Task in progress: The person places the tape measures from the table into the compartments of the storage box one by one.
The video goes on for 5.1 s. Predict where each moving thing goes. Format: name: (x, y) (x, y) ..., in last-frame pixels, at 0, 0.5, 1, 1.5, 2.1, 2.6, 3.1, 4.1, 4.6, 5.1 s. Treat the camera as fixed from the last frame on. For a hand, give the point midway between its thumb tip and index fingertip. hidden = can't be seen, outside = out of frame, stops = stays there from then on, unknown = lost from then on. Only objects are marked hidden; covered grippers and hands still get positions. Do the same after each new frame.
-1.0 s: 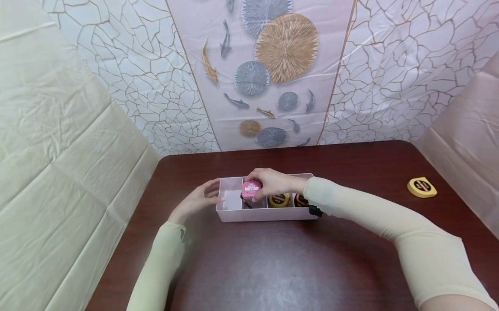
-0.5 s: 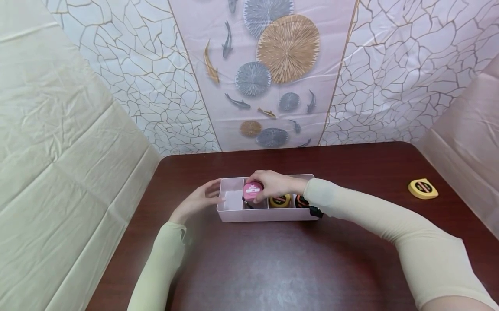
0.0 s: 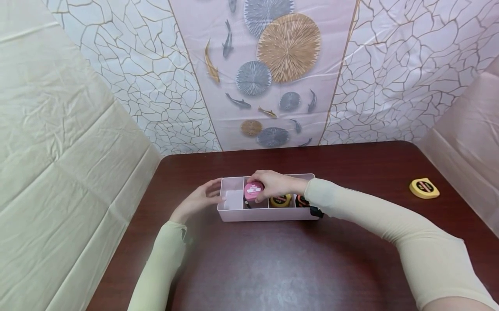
right hand: (256, 191) (257, 191) (256, 191) (256, 191) (258, 186) (262, 178) (274, 170) (295, 160) (311, 155) (327, 152)

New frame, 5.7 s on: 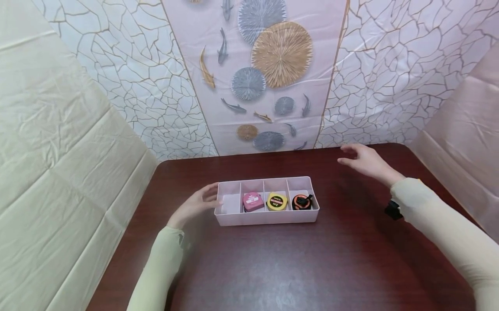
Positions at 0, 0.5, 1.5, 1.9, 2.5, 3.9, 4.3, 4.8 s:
right hand: (342, 153) (358, 155) (391, 164) (402, 170) (406, 176) (416, 185) stops

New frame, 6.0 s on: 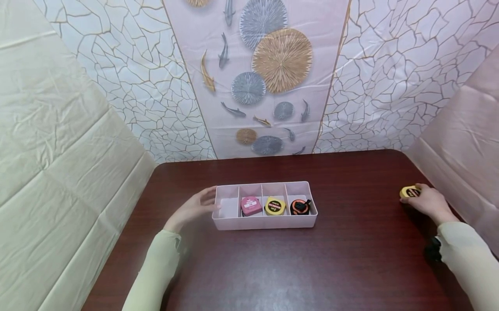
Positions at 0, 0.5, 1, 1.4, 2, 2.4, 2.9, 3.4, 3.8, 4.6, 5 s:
yellow tape measure: (411, 194) (411, 193) (411, 193) (412, 188) (418, 173) (426, 161) (436, 144) (442, 134) (446, 132) stops
right hand: (413, 191) (412, 191) (413, 190) (414, 184) (415, 171) (423, 158) (429, 145) (436, 134) (440, 130) stops

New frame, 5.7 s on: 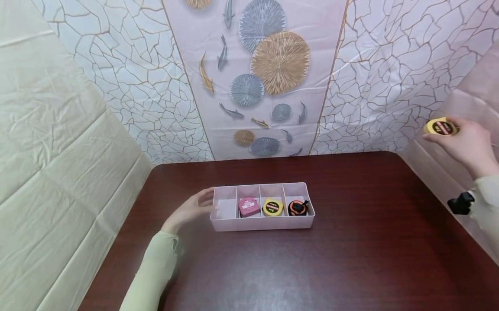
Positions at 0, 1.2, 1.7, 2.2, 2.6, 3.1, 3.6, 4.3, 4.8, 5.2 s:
yellow tape measure: (441, 128) (421, 115) (410, 111) (402, 107) (395, 103) (383, 97) (369, 91) (356, 87) (346, 87) (331, 85)
right hand: (435, 127) (417, 114) (406, 109) (399, 105) (392, 101) (379, 96) (366, 91) (353, 88) (343, 88) (329, 86)

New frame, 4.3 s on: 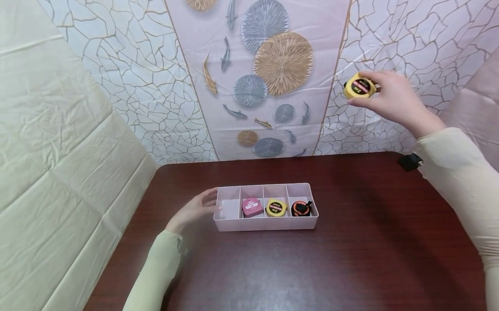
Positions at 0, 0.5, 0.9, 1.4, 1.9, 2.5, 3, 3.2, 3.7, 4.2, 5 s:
yellow tape measure: (359, 87) (349, 87) (334, 85) (309, 91) (287, 102) (265, 109) (254, 118) (248, 123) (240, 133) (236, 137) (233, 145)
right hand: (357, 88) (346, 88) (332, 86) (307, 93) (286, 104) (265, 111) (253, 120) (248, 125) (239, 134) (237, 138) (234, 146)

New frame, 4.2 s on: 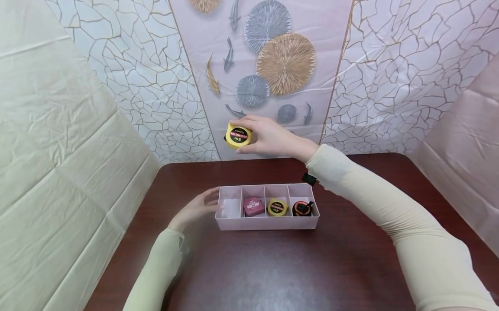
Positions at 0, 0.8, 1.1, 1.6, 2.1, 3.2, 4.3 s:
yellow tape measure: (239, 136) (235, 145) (233, 150) (233, 158) (231, 168) (229, 187) (229, 195)
right hand: (239, 138) (236, 146) (234, 151) (233, 158) (232, 169) (230, 189) (232, 197)

